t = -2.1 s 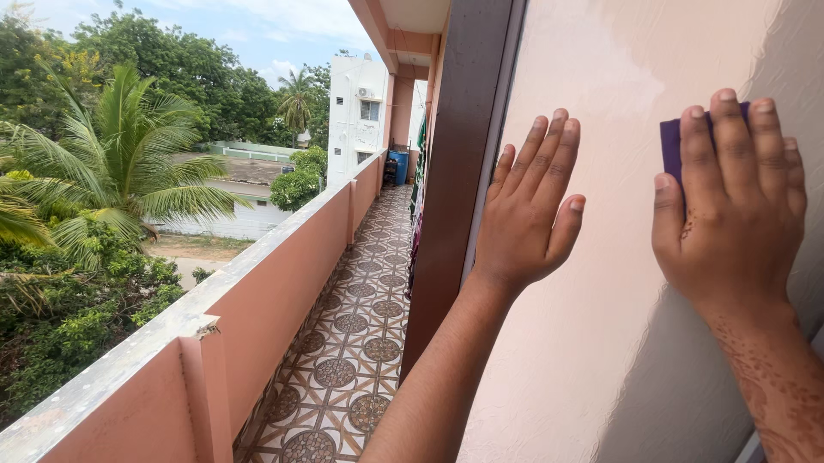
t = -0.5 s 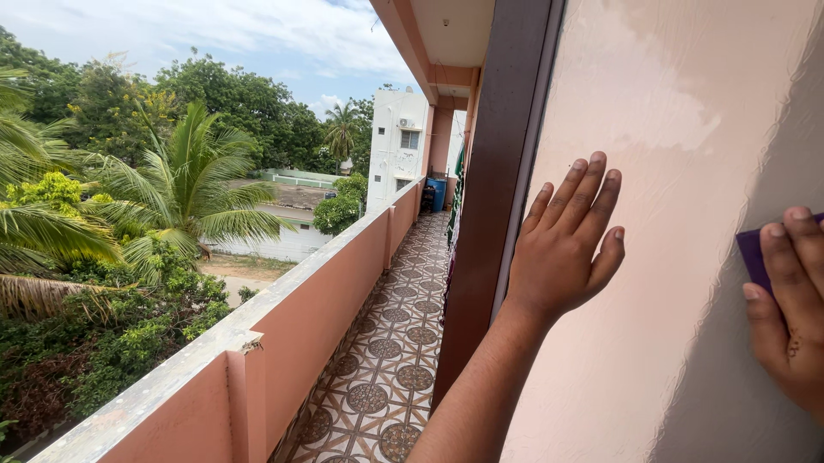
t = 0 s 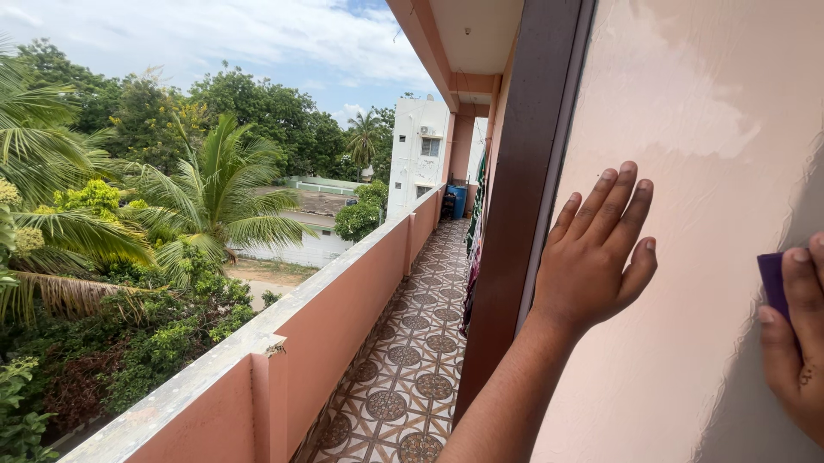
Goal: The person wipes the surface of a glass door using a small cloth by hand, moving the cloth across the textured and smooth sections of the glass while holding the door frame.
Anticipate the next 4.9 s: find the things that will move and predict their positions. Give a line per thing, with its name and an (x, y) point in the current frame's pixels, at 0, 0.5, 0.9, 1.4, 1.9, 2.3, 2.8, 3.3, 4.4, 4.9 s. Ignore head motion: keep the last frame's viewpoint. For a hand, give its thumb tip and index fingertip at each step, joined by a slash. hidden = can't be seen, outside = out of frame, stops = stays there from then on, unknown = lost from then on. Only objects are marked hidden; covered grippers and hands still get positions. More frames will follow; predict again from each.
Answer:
small purple cloth: (822, 272) (814, 269) (763, 320) (757, 327) (785, 347) (730, 363) (725, 366) (700, 377) (707, 311) (662, 307)
left hand: (643, 240)/(646, 184) (639, 236)/(644, 181) (635, 234)/(644, 179) (626, 232)/(637, 176) (634, 232)/(649, 176) (631, 233)/(646, 176) (633, 232)/(647, 176) (638, 228)/(656, 171) (666, 248)/(673, 198) (664, 322)/(663, 269)

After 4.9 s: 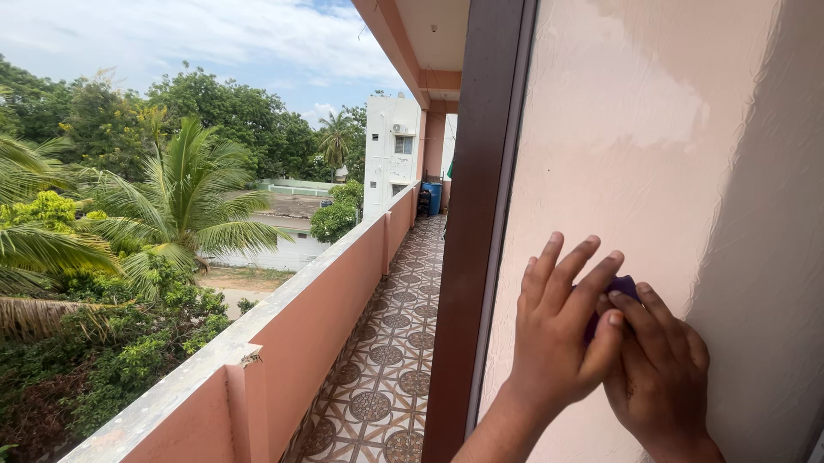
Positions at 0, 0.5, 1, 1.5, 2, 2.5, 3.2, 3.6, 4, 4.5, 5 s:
small purple cloth: (614, 302) (608, 319) (578, 240) (540, 287) (521, 314) (541, 265) (527, 332) (530, 339) (522, 350) (523, 338) (530, 310)
left hand: (614, 318)/(612, 267) (658, 353)/(617, 291) (610, 267)/(613, 203) (572, 319)/(578, 263) (550, 351)/(550, 298) (570, 293)/(575, 239) (562, 364)/(556, 311) (561, 370)/(551, 318) (555, 377)/(544, 326) (555, 370)/(547, 318) (567, 339)/(568, 289)

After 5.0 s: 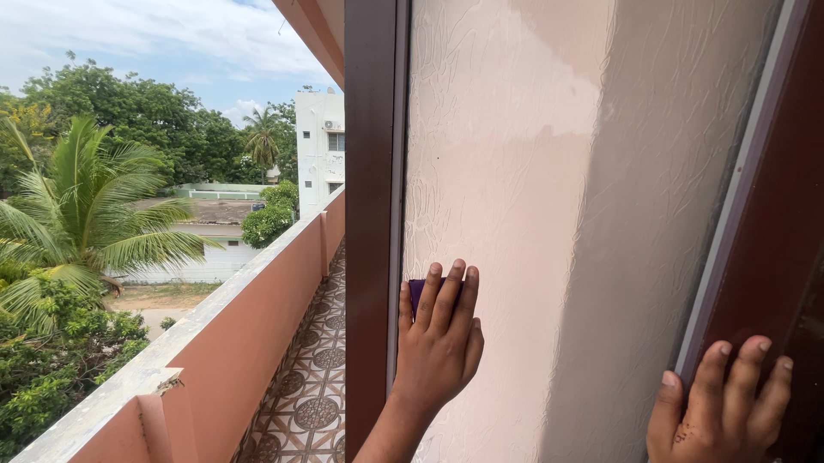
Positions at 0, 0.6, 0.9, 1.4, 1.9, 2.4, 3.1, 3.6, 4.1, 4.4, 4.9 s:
small purple cloth: (436, 300) (434, 348) (440, 295) (433, 368) (457, 348) (478, 307) (518, 315) (521, 375) (542, 383) (539, 375) (528, 401)
left hand: (472, 324)/(469, 275) (469, 372)/(466, 326) (480, 312)/(473, 264) (468, 393)/(469, 350) (492, 374)/(493, 332) (515, 332)/(521, 288) (555, 342)/(558, 294) (565, 416)/(556, 356) (537, 430)/(546, 347) (475, 361)/(478, 312) (476, 384)/(481, 341)
right hand: (672, 379)/(721, 346) (676, 377)/(726, 341) (676, 379)/(727, 342) (676, 376)/(725, 342) (674, 376)/(725, 340) (674, 376)/(723, 342) (675, 375)/(719, 341) (676, 375)/(723, 340) (500, 447)/(520, 424) (500, 400)/(511, 376) (503, 425)/(504, 388)

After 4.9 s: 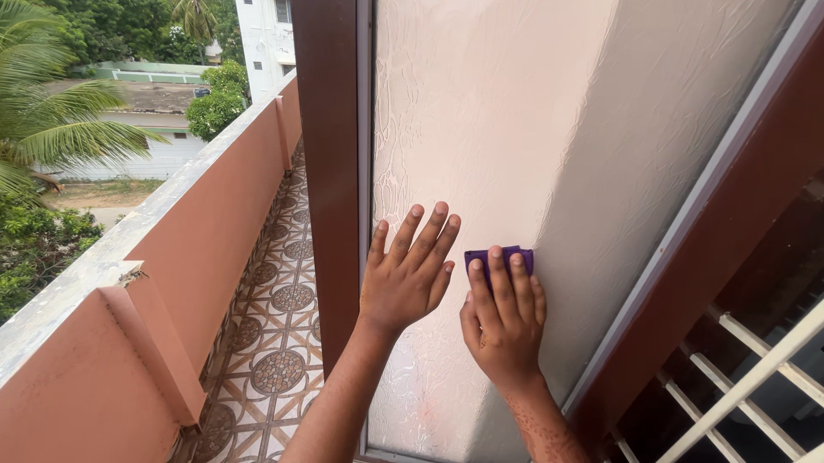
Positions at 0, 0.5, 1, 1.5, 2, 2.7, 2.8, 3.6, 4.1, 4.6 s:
small purple cloth: (498, 271) (532, 289) (529, 315) (536, 320) (548, 317) (574, 302) (570, 307) (480, 337) (491, 330) (513, 324)
right hand: (472, 295)/(476, 261) (496, 314)/(502, 283) (494, 341)/(498, 312) (505, 342)/(507, 312) (518, 340)/(524, 309) (544, 322)/(553, 290) (524, 327)/(534, 294) (477, 367)/(465, 337) (479, 357)/(477, 326) (487, 350)/(495, 320)

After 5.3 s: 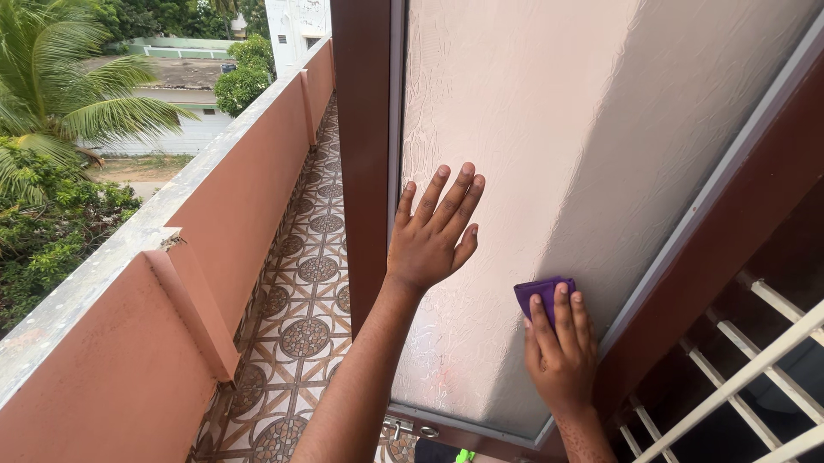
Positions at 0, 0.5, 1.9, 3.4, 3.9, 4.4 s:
small purple cloth: (545, 302) (573, 329) (580, 334) (593, 316) (586, 333) (591, 296)
right hand: (528, 323)/(536, 297) (548, 344)/(561, 322) (545, 359)/(573, 338) (567, 331)/(594, 301) (563, 345)/(586, 314) (567, 312)/(587, 277)

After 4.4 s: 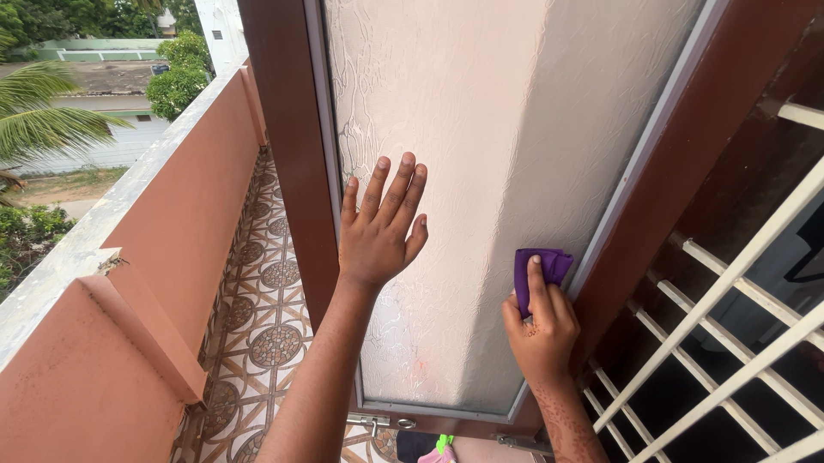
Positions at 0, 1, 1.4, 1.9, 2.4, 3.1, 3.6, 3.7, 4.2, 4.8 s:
small purple cloth: (541, 275) (503, 306) (517, 256) (490, 295) (472, 286) (479, 270) (504, 260) (500, 262) (453, 296) (453, 283)
right hand: (520, 293)/(535, 257) (489, 325)/(495, 292) (499, 280)/(508, 240) (479, 317)/(480, 280) (463, 310)/(460, 275) (468, 293)/(466, 257) (491, 283)/(491, 248) (484, 283)/(486, 247) (455, 311)/(458, 275) (556, 247)/(566, 220)

